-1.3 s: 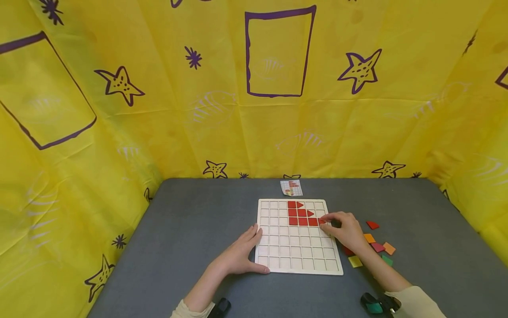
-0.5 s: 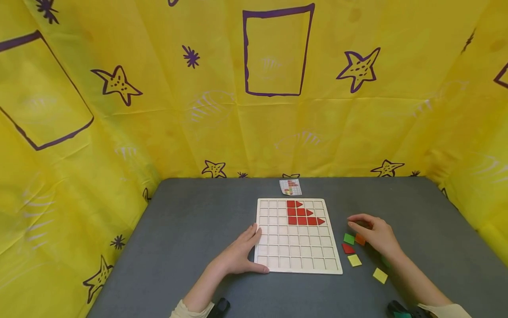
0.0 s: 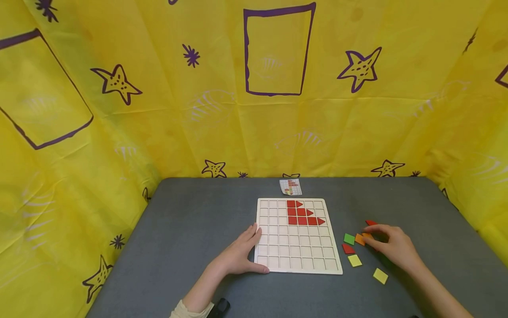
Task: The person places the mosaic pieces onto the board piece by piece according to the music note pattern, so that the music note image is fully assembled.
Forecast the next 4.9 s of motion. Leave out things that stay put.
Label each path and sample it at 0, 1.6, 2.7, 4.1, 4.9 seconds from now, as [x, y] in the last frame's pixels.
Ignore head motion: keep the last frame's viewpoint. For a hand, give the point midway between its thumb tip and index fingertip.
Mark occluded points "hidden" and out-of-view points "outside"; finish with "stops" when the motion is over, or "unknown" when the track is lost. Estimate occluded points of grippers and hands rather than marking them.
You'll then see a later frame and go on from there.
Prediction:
orange square tile: [367, 236] [305, 230] [293, 230] stops
green square tile: [349, 238] [349, 238] [349, 238] [349, 238] [335, 234]
right hand: [362, 238] [304, 233] [299, 231] [354, 240] [335, 237]

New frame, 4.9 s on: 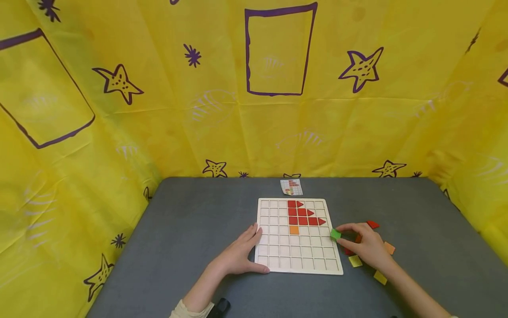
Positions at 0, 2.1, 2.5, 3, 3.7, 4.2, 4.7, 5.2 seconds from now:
green square tile: [336, 234] [294, 240] stops
orange square tile: [359, 238] [359, 238] [359, 238] [361, 240] [345, 239] [303, 250] [295, 251] [295, 251]
right hand: [335, 238] [303, 239] [340, 236] [360, 244] [344, 242] [302, 254] [294, 258] [304, 252]

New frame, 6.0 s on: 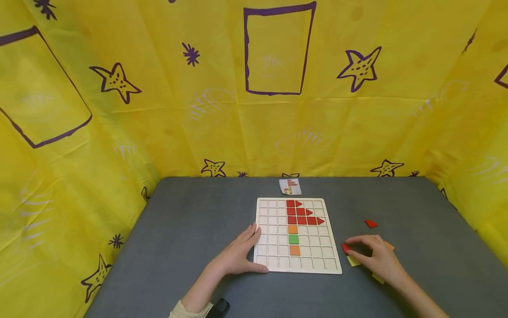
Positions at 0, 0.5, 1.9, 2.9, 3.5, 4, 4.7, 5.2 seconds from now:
red pointed tile: [347, 248] [347, 243] hidden [374, 245] stops
pink quarter-circle tile: hidden hidden [349, 246] [303, 260] [295, 261] stops
right hand: [345, 251] [341, 248] [345, 250] [299, 264] [294, 265] [292, 265] [308, 259] [350, 265]

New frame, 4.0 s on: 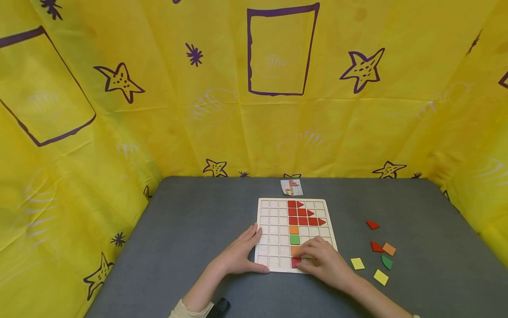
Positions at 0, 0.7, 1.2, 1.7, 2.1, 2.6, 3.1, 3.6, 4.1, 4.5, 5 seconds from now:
yellow square tile: [357, 263] [357, 263] [357, 263] [351, 259] [332, 255] [307, 253] [286, 251] stops
yellow square tile: [381, 277] [381, 277] [381, 277] [381, 277] [381, 277] [381, 277] [381, 277] [381, 277] [381, 277] [381, 277] [370, 272]
right hand: [293, 265] [309, 260] [351, 266] [349, 264] [332, 259] [307, 259] [285, 257] [284, 257] [322, 258] [365, 273] [370, 278]

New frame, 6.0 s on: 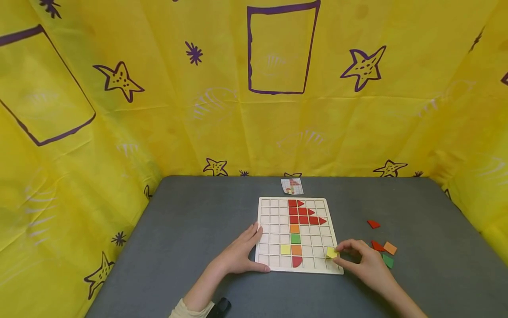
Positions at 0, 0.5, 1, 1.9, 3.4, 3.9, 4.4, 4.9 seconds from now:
yellow square tile: [332, 253] [294, 261] [286, 260] stops
light orange square tile: [390, 248] [390, 248] [390, 248] [390, 248] [331, 243] [291, 249] [276, 248] [274, 249]
right hand: [333, 259] [296, 267] [286, 268] [349, 252] [331, 247] [290, 254] [274, 254] [273, 255]

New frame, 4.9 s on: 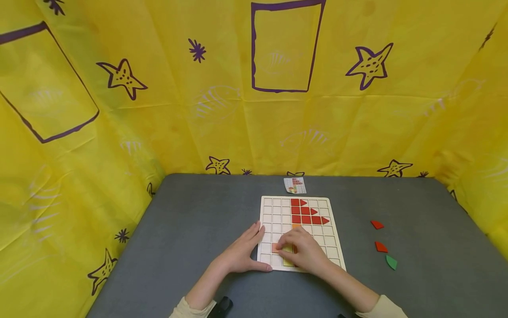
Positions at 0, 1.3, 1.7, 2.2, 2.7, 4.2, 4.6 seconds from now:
green quarter-circle tile: [391, 262] [392, 261] [387, 259] [349, 252] [317, 251] [276, 259] [277, 259]
right hand: [276, 254] [389, 266] [385, 264] [349, 256] [317, 256] [276, 266] [292, 260]

